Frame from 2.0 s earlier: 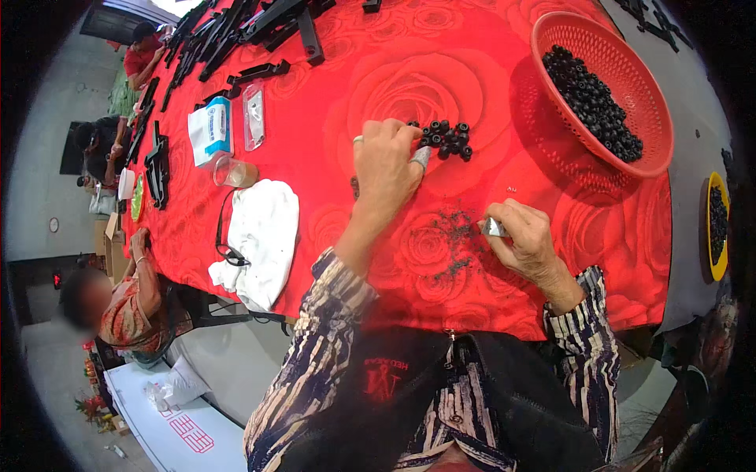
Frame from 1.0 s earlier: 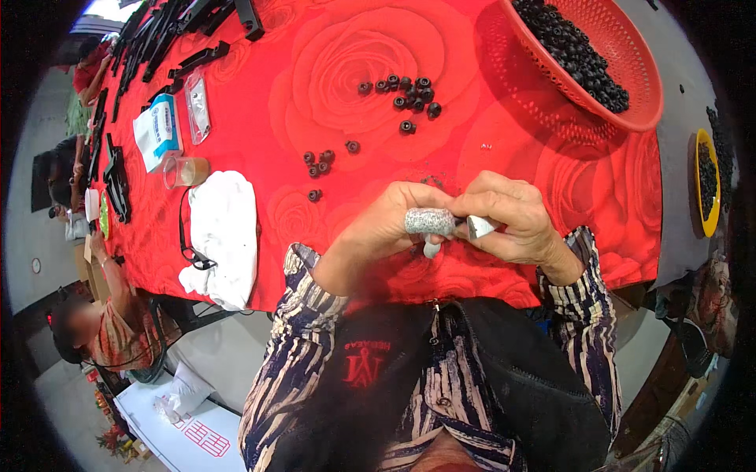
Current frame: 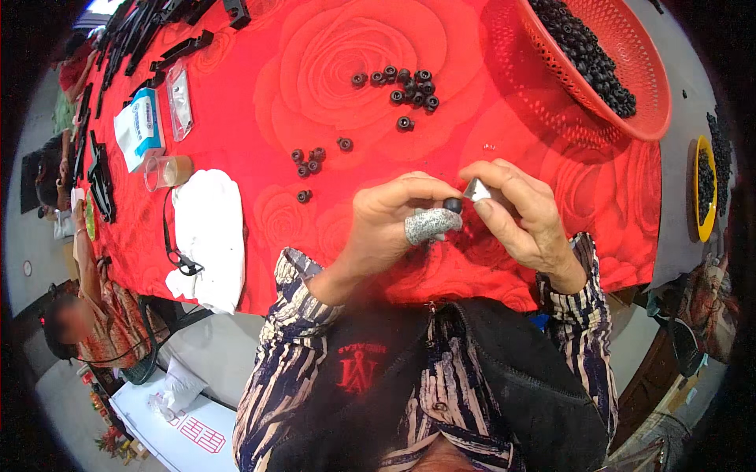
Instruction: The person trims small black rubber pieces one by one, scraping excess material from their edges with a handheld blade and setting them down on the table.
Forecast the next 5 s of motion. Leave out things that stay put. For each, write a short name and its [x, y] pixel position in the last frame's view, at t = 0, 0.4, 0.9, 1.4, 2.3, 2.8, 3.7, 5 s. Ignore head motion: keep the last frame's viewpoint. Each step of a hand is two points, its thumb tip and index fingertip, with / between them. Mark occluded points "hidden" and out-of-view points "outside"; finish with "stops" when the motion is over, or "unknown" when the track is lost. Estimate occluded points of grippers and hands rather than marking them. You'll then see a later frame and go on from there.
small metal trimming blade: [476, 190] [472, 193] [472, 190] [468, 193] [473, 193] [469, 193] [466, 191] [483, 206]
left hand: [451, 225]/[455, 197] [456, 223]/[455, 194] [455, 219]/[456, 193] [453, 218]/[456, 195] [458, 220]/[460, 197] [453, 216]/[455, 193] [452, 211]/[456, 194] [444, 203]/[453, 192]
right hand: [482, 205]/[471, 172] [477, 206]/[468, 177] [476, 203]/[470, 175] [473, 202]/[462, 175] [481, 201]/[471, 181] [471, 205]/[465, 186] [473, 204]/[464, 187] [475, 224]/[467, 192]

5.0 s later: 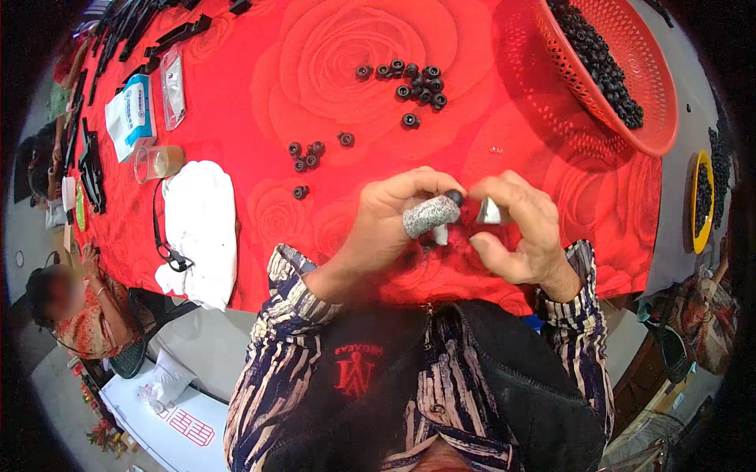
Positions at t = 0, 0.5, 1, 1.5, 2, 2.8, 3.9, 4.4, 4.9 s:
small metal trimming blade: [489, 211] [478, 192] [475, 194] [472, 194] [486, 195] [491, 235] [481, 198] [472, 193] [477, 182]
small black rubber piece: [454, 197] [459, 201] [459, 202] [456, 200] [456, 199] [473, 223] hidden hidden hidden
handful of trimmed black rubber pieces: [307, 157] [307, 157] [307, 157] [307, 157] [307, 157] [307, 157] hidden [327, 163] hidden
left hand: [449, 205]/[459, 194] [455, 214]/[463, 195] [454, 213]/[463, 197] [456, 216]/[461, 194] [450, 207]/[457, 194] [453, 214]/[466, 217] [361, 127]/[357, 119] [357, 171]/[342, 150] [306, 239]/[297, 232]
right hand: [479, 228]/[475, 196] [480, 202]/[477, 179] [482, 205]/[477, 183] [477, 204]/[476, 188] [474, 213]/[473, 187] [467, 233]/[471, 205] [466, 192]/[473, 184] [459, 189]/[463, 180] [465, 179]/[463, 173]

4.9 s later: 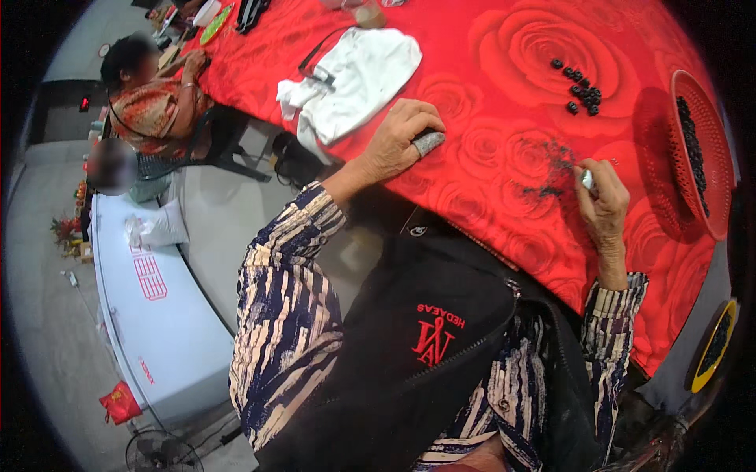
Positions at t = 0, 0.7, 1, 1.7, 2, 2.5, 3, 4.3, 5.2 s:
small metal trimming blade: [587, 179] [594, 183] [593, 183] [586, 185] [585, 180] [584, 183] [577, 187] [612, 178] [603, 183]
small black rubber piece: [572, 107] [572, 107] [572, 107] [572, 107] [572, 107] [572, 107] [572, 107] [572, 107] [555, 143]
left hand: [439, 142]/[439, 131] [358, 181]/[355, 171] [377, 187]/[369, 176] outside outside unknown
right hand: [579, 174]/[583, 165] [587, 172]/[590, 170] [587, 172]/[590, 172] [580, 176]/[585, 172] [578, 176]/[584, 168] [578, 180]/[583, 171] [575, 188]/[581, 179] [598, 167]/[601, 166] [587, 173]/[594, 163]

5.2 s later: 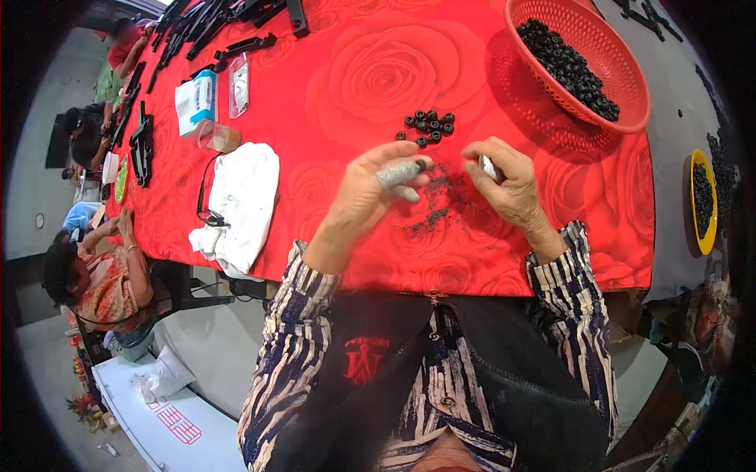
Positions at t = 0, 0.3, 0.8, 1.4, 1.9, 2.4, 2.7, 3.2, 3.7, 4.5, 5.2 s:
small metal trimming blade: [488, 166] [465, 184] [478, 198] [486, 180] [462, 172] [460, 177] [461, 176] [455, 186] [459, 199] [468, 208] [462, 178]
small black rubber piece: [421, 165] [444, 183] [454, 192] [448, 180] [445, 181] [446, 182] [447, 182] hidden hidden [451, 190] [449, 189]
left hand: [409, 161]/[411, 147] [425, 173]/[436, 164] [442, 188]/[450, 193] [441, 188]/[448, 175] [440, 191]/[447, 175] [440, 191]/[448, 176] [440, 190]/[448, 177] [436, 199]/[441, 187] [441, 194]/[452, 191] [438, 193]/[454, 189] [444, 198]/[453, 186]
right hand: [468, 168]/[469, 155] [451, 193]/[445, 171] [455, 207]/[451, 187] [464, 191]/[461, 170] [466, 183]/[462, 165] [466, 189]/[458, 171] [466, 187]/[460, 166] [459, 196]/[457, 183] [460, 205]/[449, 177] [455, 206]/[459, 184] [465, 191]/[460, 165]

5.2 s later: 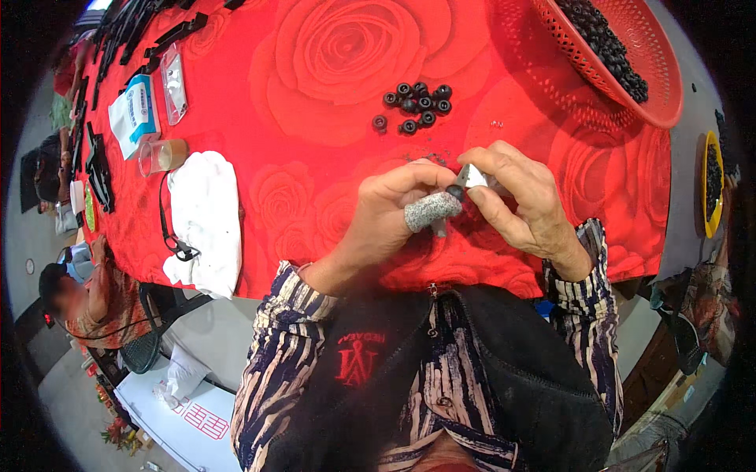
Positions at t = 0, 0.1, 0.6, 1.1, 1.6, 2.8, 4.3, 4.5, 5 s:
small metal trimming blade: [471, 177] [473, 177] [471, 180] [470, 181] [468, 180] [465, 178] [497, 189] [483, 172] [472, 176]
left hand: [448, 202]/[458, 184] [451, 202]/[461, 183] [449, 199]/[459, 182] [445, 200]/[455, 183] [448, 203]/[453, 178] [448, 200]/[449, 178] [435, 192]/[456, 182] [425, 184]/[443, 171] [439, 190]/[452, 180]
right hand: [475, 192]/[468, 161] [477, 190]/[470, 162] [477, 192]/[467, 166] [476, 193]/[465, 169] [477, 192]/[464, 165] [473, 191]/[466, 173] [471, 209]/[476, 186] [481, 188]/[474, 153] [473, 188]/[469, 160]

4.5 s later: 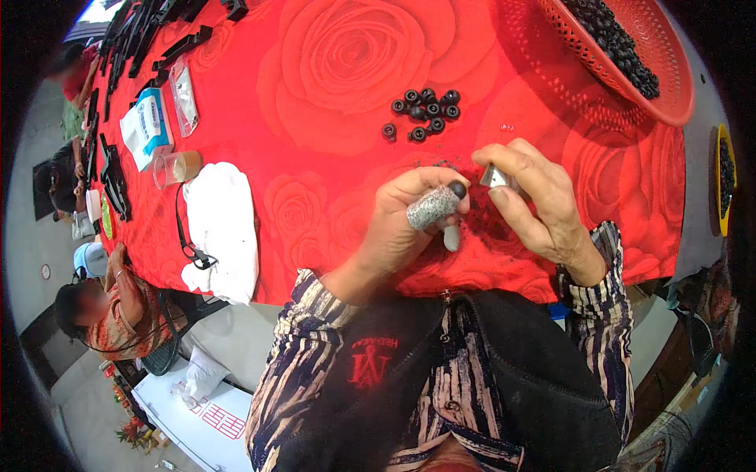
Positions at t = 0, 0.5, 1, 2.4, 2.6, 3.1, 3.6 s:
small metal trimming blade: [495, 178] [484, 182] [482, 185] [491, 223] [488, 227] [501, 239] [498, 236]
small black rubber piece: [457, 189] [467, 193] [466, 194] [474, 214] [475, 215] stops
left hand: [438, 192]/[455, 177] [452, 197]/[465, 186] [447, 197]/[464, 184] [459, 207]/[471, 206] [459, 210]/[471, 215] [462, 216]/[479, 214] [464, 218]/[480, 213]
right hand: [494, 194]/[485, 160] [486, 194]/[481, 166] [485, 199]/[479, 174] [484, 225]/[480, 202] [484, 231]/[468, 198] [478, 232]/[480, 209] [481, 231]/[477, 207]

